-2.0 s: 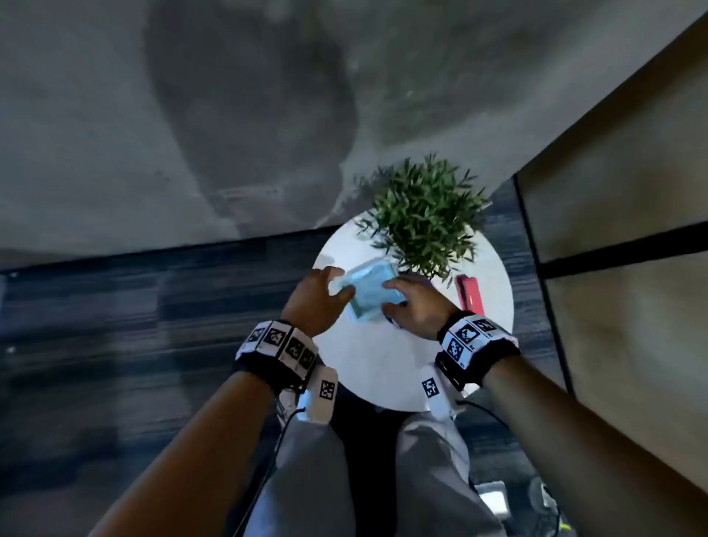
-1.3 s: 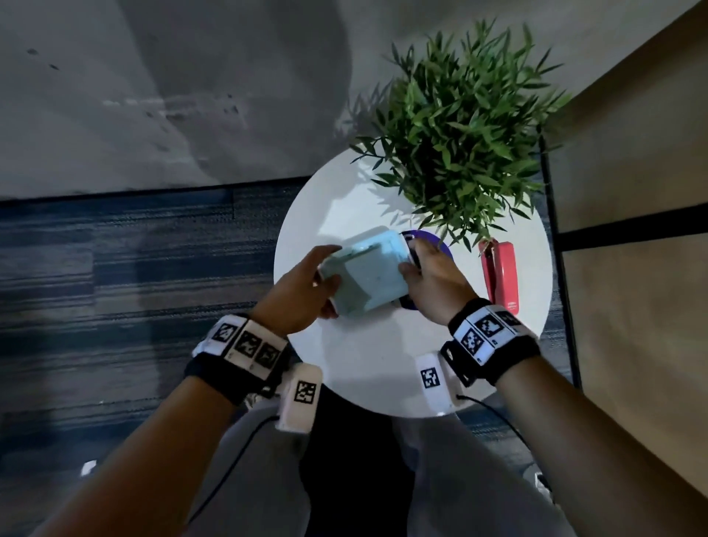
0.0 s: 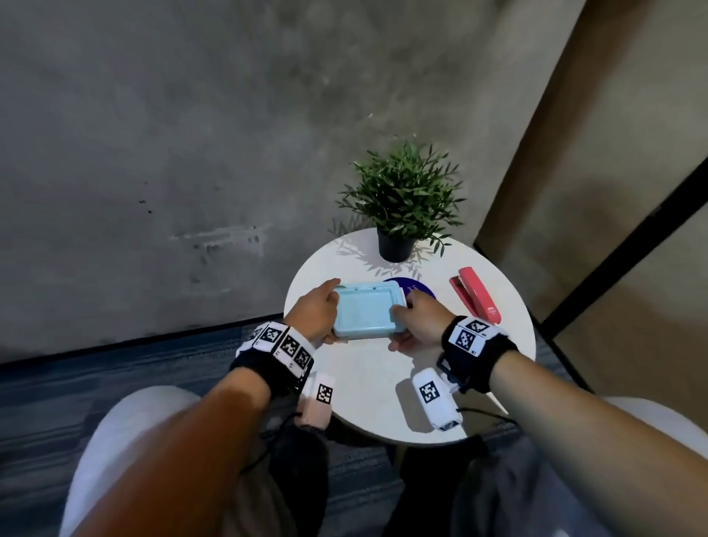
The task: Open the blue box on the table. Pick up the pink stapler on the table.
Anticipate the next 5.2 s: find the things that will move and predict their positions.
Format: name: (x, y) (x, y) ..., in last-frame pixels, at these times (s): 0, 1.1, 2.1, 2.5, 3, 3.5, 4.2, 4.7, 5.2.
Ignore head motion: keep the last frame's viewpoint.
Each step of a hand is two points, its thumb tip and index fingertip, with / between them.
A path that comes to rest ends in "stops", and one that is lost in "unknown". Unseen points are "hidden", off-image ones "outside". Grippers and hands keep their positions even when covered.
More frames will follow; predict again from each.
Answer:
light blue box lid: (367, 309) (381, 304) (377, 303) (378, 295) (362, 259) (367, 266) (380, 267) stops
clear plastic box of staples: hidden (396, 319) (382, 325) (386, 317) (383, 308) (387, 310) (413, 317) stops
pink stapler: (476, 295) (476, 295) (476, 295) (476, 295) (476, 295) (476, 295) (476, 295) (469, 288) (471, 330)
left hand: (336, 291)/(344, 281) (364, 341)/(354, 285) (360, 335)/(354, 282) (363, 314)/(355, 275) (354, 279)/(342, 260) (362, 283)/(353, 281) (428, 334)/(425, 336) (440, 421)/(451, 375) (454, 321)/(445, 322)
right hand: (393, 312)/(393, 318) (416, 298)/(394, 291) (390, 344)/(390, 285) (388, 342)/(393, 284) (390, 340)/(396, 283) (391, 339)/(389, 285) (440, 297)/(434, 292) (466, 297)/(475, 290) (458, 341)/(462, 326)

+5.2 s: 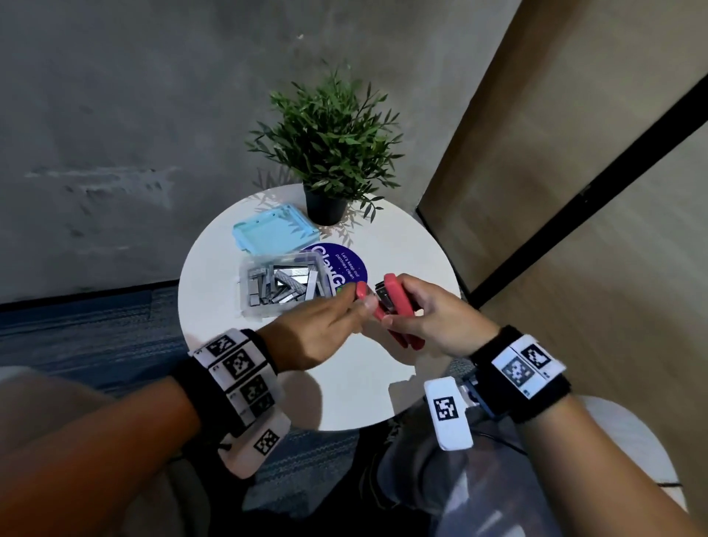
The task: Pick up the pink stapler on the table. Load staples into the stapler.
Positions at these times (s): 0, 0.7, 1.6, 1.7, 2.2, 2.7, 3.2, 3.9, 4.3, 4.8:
pink stapler: (394, 309) (382, 304) (382, 266) (381, 268) (381, 320) (384, 296) (368, 299) stops
left hand: (375, 300)/(368, 298) (352, 275)/(359, 293) (310, 230)/(329, 237) (309, 233)/(327, 240) (311, 220)/(333, 230) (296, 240)/(292, 249) (296, 285)/(293, 280) (301, 263)/(295, 264) (309, 242)/(310, 250) (309, 235)/(325, 227)
right hand: (379, 321)/(385, 305) (374, 299)/(379, 285) (422, 264)/(424, 265) (415, 261)/(414, 272) (345, 305)/(349, 301) (375, 257)/(384, 278) (370, 259)/(383, 277) (371, 258)/(383, 278) (366, 264)/(380, 284) (368, 267)/(377, 286)

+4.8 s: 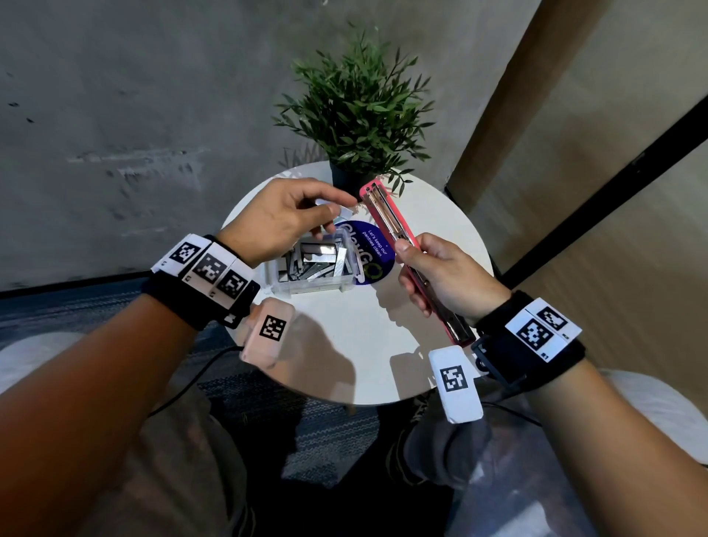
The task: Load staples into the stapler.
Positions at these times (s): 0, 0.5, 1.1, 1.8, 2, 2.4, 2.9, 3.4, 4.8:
pink stapler: (412, 254) (404, 259) (397, 267) (395, 269) (393, 271) (394, 272) (392, 274) stops
strip of staples: (335, 208) (339, 194) (342, 203) (344, 211) (343, 213) (344, 218) (345, 223) hidden hidden
left hand: (337, 208)/(353, 200) (330, 196)/(339, 185) (335, 204)/(344, 195) (332, 197)/(341, 195) (333, 197)/(344, 195) (336, 199)/(346, 197) (345, 202)/(348, 197) (349, 214)/(346, 207) (344, 248)/(357, 245)
right hand: (397, 241)/(406, 260) (388, 247)/(398, 265) (380, 254)/(392, 273) (377, 257)/(388, 275) (374, 259)/(387, 276) (376, 260)/(388, 277) (373, 263)/(386, 279) (373, 262)/(383, 277) (377, 275)/(385, 288)

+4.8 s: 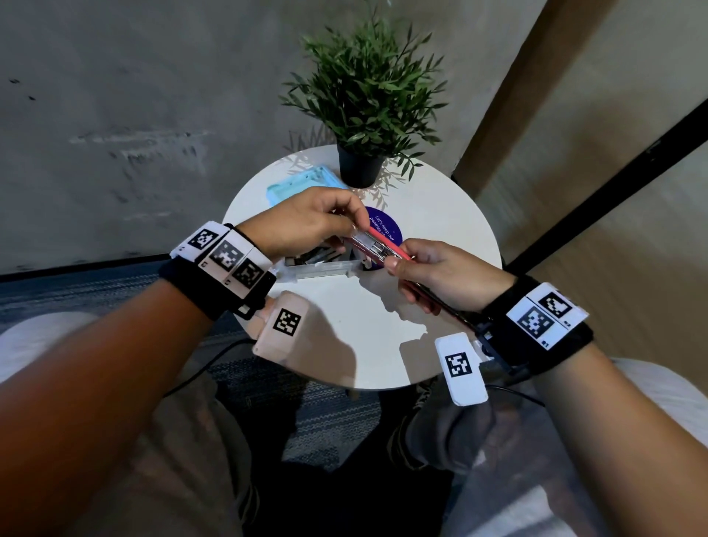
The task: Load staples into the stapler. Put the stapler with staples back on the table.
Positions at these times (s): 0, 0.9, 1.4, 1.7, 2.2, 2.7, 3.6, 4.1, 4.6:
pink stapler: (396, 259) (419, 232) (424, 229) (411, 214) (420, 221) (419, 222) (437, 218) (430, 218) (431, 218)
left hand: (352, 232)/(364, 229) (374, 225)/(359, 216) (388, 238)/(374, 231) (390, 230)/(383, 220) (385, 220)/(390, 187) (388, 222)/(393, 184) (388, 283)/(395, 272) (369, 342)/(390, 307) (372, 342)/(388, 310)
right hand: (384, 259)/(393, 273) (476, 187)/(454, 206) (422, 215)/(423, 194) (413, 207)/(414, 167) (434, 177)/(390, 230) (428, 179)/(388, 213) (433, 239)/(450, 233) (428, 239)/(444, 231) (427, 240)/(449, 218)

